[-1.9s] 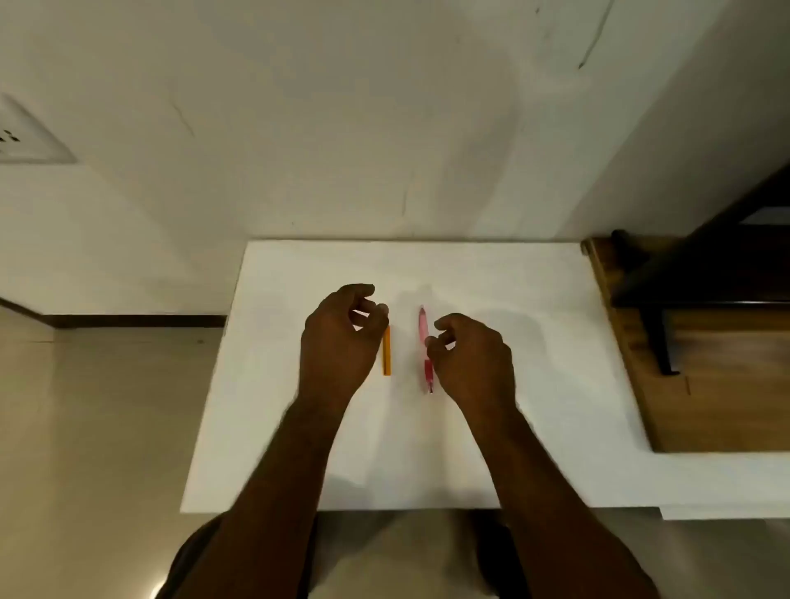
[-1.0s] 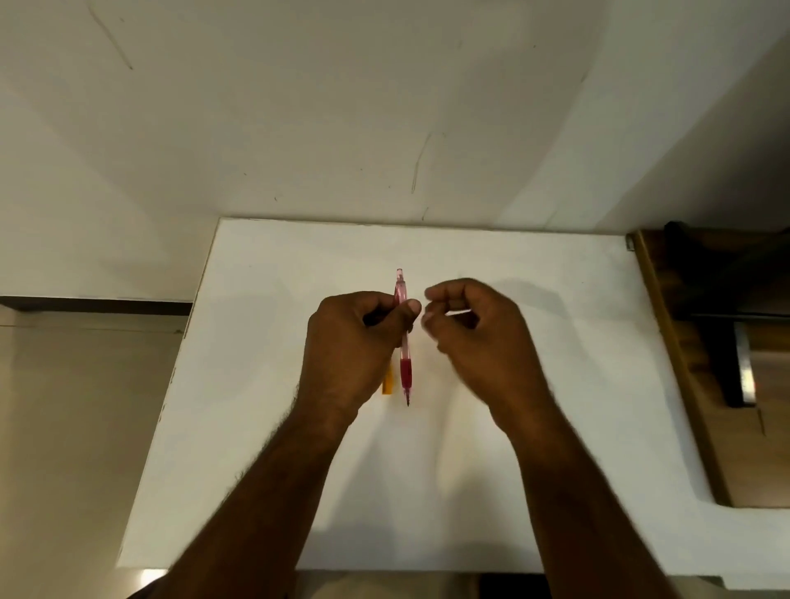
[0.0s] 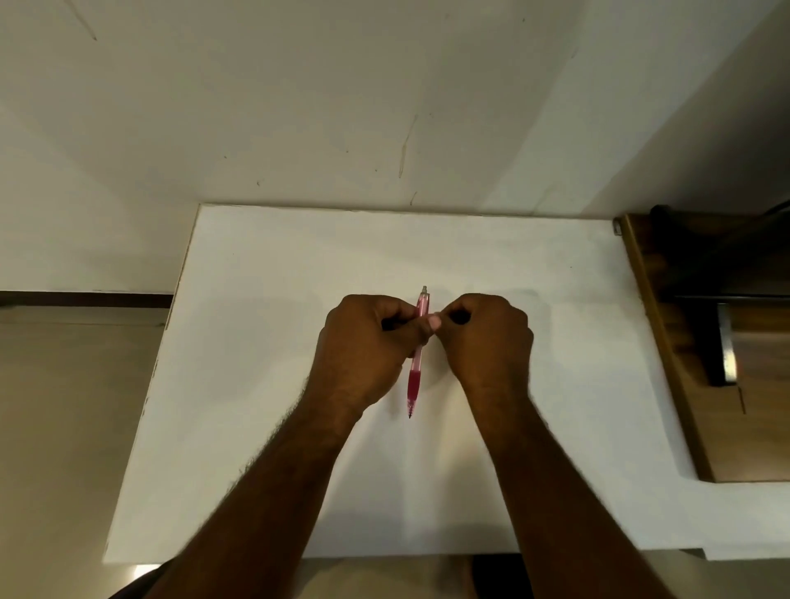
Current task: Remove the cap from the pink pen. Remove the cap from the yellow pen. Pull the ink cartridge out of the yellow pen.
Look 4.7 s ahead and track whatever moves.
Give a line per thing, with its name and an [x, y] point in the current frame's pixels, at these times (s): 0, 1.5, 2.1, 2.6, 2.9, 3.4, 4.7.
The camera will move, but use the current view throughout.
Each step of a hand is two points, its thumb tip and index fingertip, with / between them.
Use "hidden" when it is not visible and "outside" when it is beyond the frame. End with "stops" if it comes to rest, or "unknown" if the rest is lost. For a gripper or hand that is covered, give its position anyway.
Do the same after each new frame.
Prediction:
yellow lead case: hidden hidden hidden [379, 333] [400, 328] [350, 310] [375, 313]
small orange cap: hidden hidden hidden [385, 323] [415, 310] [370, 354] [371, 362]
small grey eraser plug: [425, 289] [459, 312] hidden hidden hidden [457, 318] hidden
left hand: [437, 310]/[430, 329] [441, 322]/[423, 343] [409, 306]/[391, 317] [387, 327]/[368, 335] [417, 321]/[399, 326] [372, 305]/[352, 311] [390, 317]/[392, 300]
right hand: [442, 307]/[443, 317] [462, 300]/[469, 318] [408, 351]/[419, 358] [413, 320]/[428, 332] [423, 300]/[428, 295] [371, 341]/[379, 328] [409, 298]/[402, 295]

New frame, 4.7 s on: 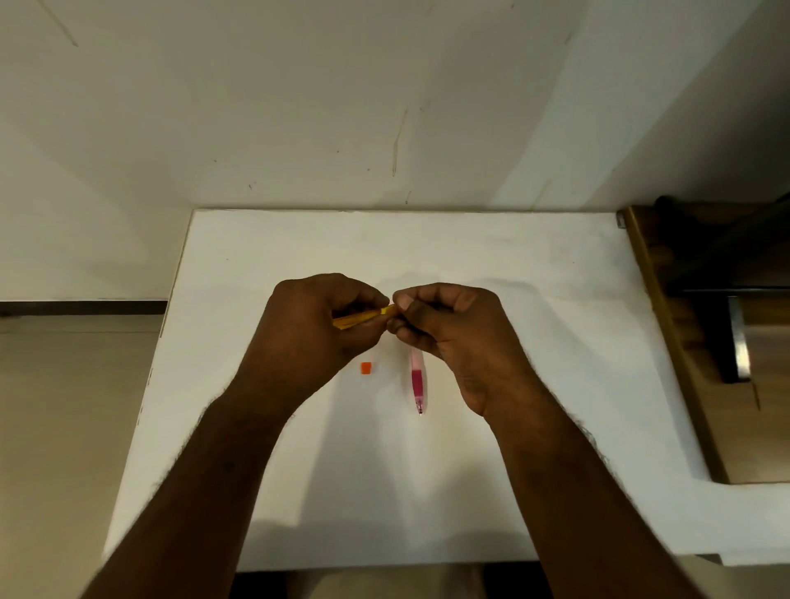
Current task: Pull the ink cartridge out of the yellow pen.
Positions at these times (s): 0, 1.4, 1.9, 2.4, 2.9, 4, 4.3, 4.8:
yellow lead case: [363, 317] [368, 304] [366, 310] [369, 307] [369, 305] stops
left hand: [385, 320]/[386, 302] [391, 307]/[390, 290] [389, 317]/[394, 300] [392, 310]/[394, 292] [393, 305]/[392, 289] [391, 297]/[387, 277] [391, 296]/[384, 276] [393, 299]/[388, 282]
right hand: [404, 300]/[397, 296] [417, 290]/[424, 285] [407, 310]/[394, 300] [441, 274]/[414, 276] [418, 288]/[412, 297] [423, 274]/[420, 288] [425, 279]/[417, 288] [424, 282]/[419, 295]

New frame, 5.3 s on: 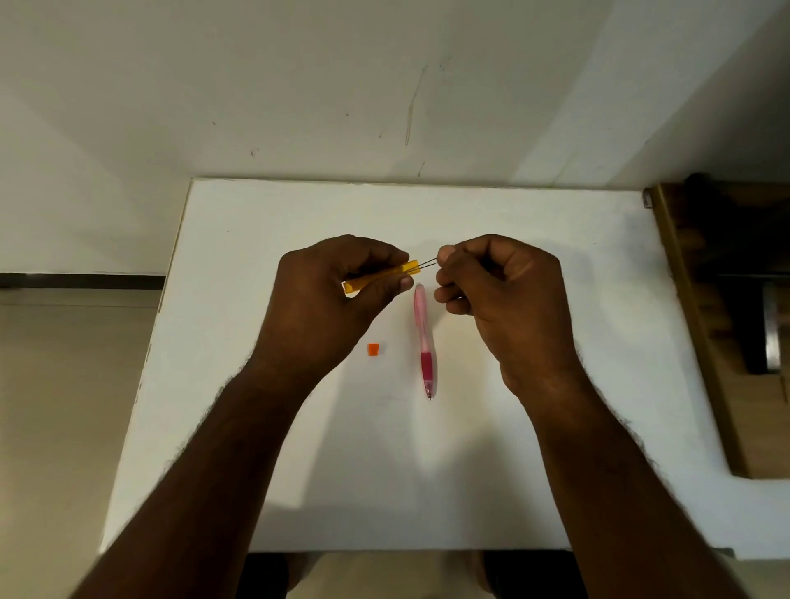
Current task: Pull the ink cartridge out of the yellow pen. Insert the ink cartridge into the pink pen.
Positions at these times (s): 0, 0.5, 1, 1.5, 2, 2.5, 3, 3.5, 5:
pink mechanical pencil: [425, 341] [425, 341] [425, 341] [425, 341] [425, 341] [422, 337] [428, 280] stops
yellow lead case: [381, 277] [382, 275] [358, 297] [363, 294] [363, 294] hidden hidden hidden hidden
thin dark pencil lead: [428, 261] [463, 234] [464, 235] [433, 262] [428, 267] [459, 247] [493, 223] [487, 223] hidden
left hand: [407, 275]/[402, 256] [398, 271]/[402, 259] [372, 298]/[372, 287] [420, 279]/[412, 268] [419, 274]/[417, 274] [441, 326]/[406, 339] [433, 286]/[420, 292] [429, 283]/[415, 289] [429, 275]/[419, 284]
right hand: [448, 246]/[444, 262] [510, 222]/[496, 233] [511, 222]/[496, 237] [465, 239]/[461, 256] [441, 250]/[438, 268] [484, 229]/[477, 249] [531, 204]/[513, 216] [521, 206]/[509, 216] [467, 274]/[463, 270]

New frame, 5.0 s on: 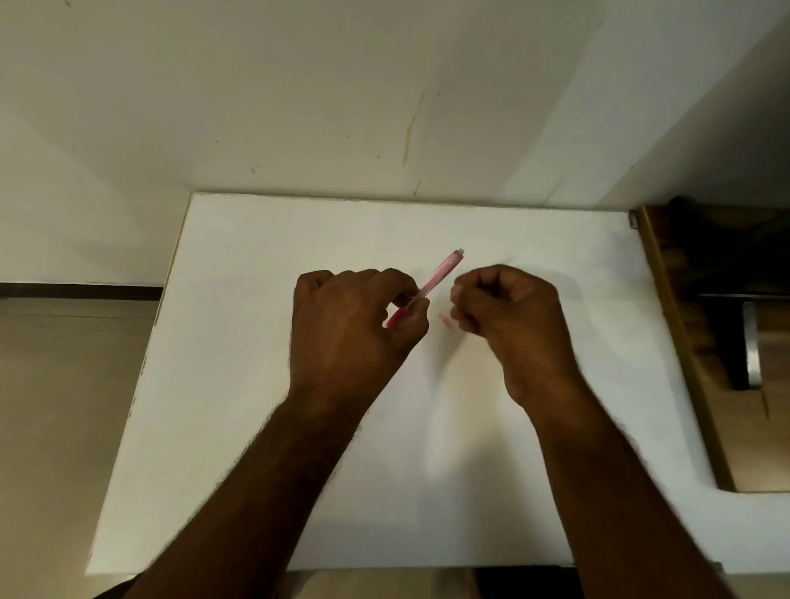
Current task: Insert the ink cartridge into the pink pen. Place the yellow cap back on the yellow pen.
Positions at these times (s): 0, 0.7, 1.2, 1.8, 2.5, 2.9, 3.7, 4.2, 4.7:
pink mechanical pencil: [417, 298] [411, 300] [411, 302] [408, 299] [408, 300] [408, 301] [436, 304] [441, 352] [435, 317]
translucent pink cap: [447, 320] [447, 320] [447, 320] [442, 320] [459, 254] [454, 257] [453, 243] [435, 295] [434, 294]
left hand: [424, 293]/[414, 301] [418, 296]/[406, 303] [411, 294]/[401, 306] [416, 291]/[406, 301] [418, 292]/[407, 300] [412, 296]/[403, 304] [430, 304]/[432, 320] [369, 298]/[375, 294] [352, 287]/[355, 283]
right hand: [460, 292]/[456, 288] [476, 255]/[468, 251] [474, 263]/[465, 259] [448, 312]/[442, 302] [472, 258]/[472, 236] [462, 262]/[463, 242] [448, 272]/[464, 243] [425, 315]/[440, 312] [365, 344]/[371, 344]

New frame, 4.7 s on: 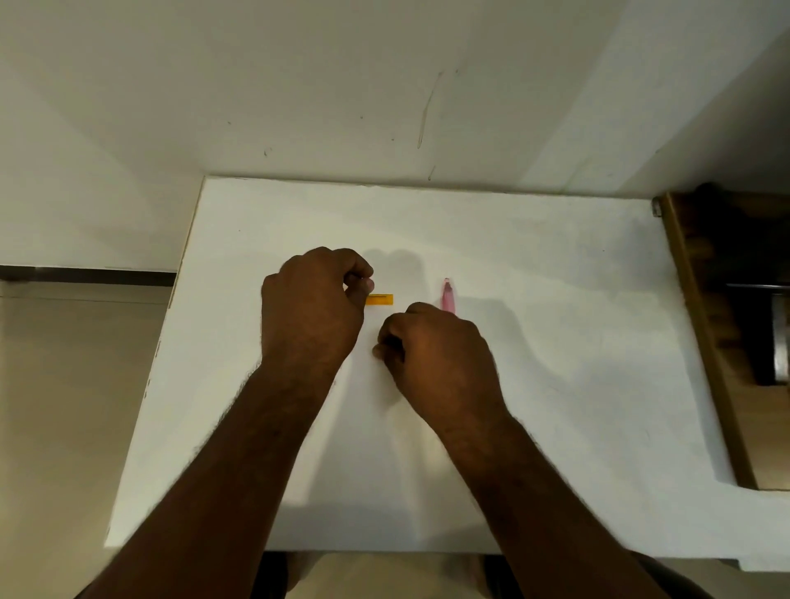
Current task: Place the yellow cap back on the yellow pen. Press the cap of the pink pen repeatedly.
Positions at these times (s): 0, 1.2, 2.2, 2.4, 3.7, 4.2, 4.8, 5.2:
pink mechanical pencil: [448, 305] [448, 305] [452, 341] [446, 340] [514, 263] [509, 263] [512, 267] [504, 271]
yellow lead case: [373, 299] [404, 284] [395, 311] [392, 329] [391, 353] stops
small orange cap: [378, 350] [441, 265] [407, 297] [392, 297] hidden hidden hidden hidden
translucent pink cap: [447, 282] hidden [448, 284] [444, 280] [561, 211] [551, 220] [550, 229] [539, 230]
left hand: [364, 274]/[367, 269] [419, 282]/[410, 276] [402, 308]/[389, 303] [410, 311]/[380, 291] [416, 277]/[397, 270] [415, 273]/[398, 261] stops
right hand: [376, 331]/[382, 332] [451, 264]/[454, 251] [438, 309]/[456, 294] [433, 311]/[452, 292] [556, 207]/[514, 259] [548, 211]/[507, 265] [554, 203]/[504, 276] [537, 209]/[501, 277]

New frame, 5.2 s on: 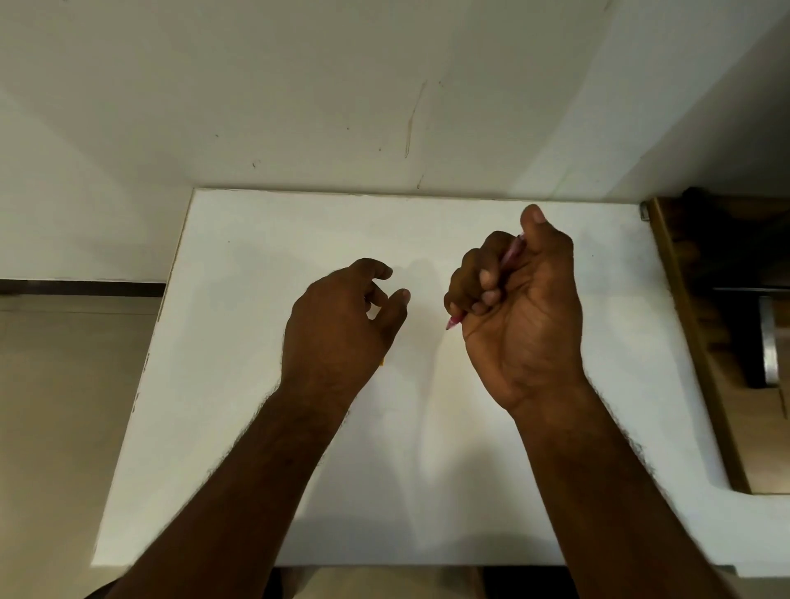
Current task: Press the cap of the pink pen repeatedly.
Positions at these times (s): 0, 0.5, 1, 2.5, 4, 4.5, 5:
translucent pink cap: [522, 237] [535, 230] [526, 242] [520, 231] [556, 248] [546, 218] [574, 216]
left hand: [405, 284]/[389, 268] [406, 285]/[390, 268] [407, 286]/[391, 268] [406, 289]/[391, 273] [385, 304]/[392, 286] [389, 310]/[389, 291] [390, 312]/[387, 291]
right hand: [521, 216]/[487, 284] [541, 207]/[485, 284] [524, 218]/[492, 288] [517, 229]/[475, 283] [554, 235]/[520, 276] [526, 236]/[493, 233] [587, 208]/[520, 234]

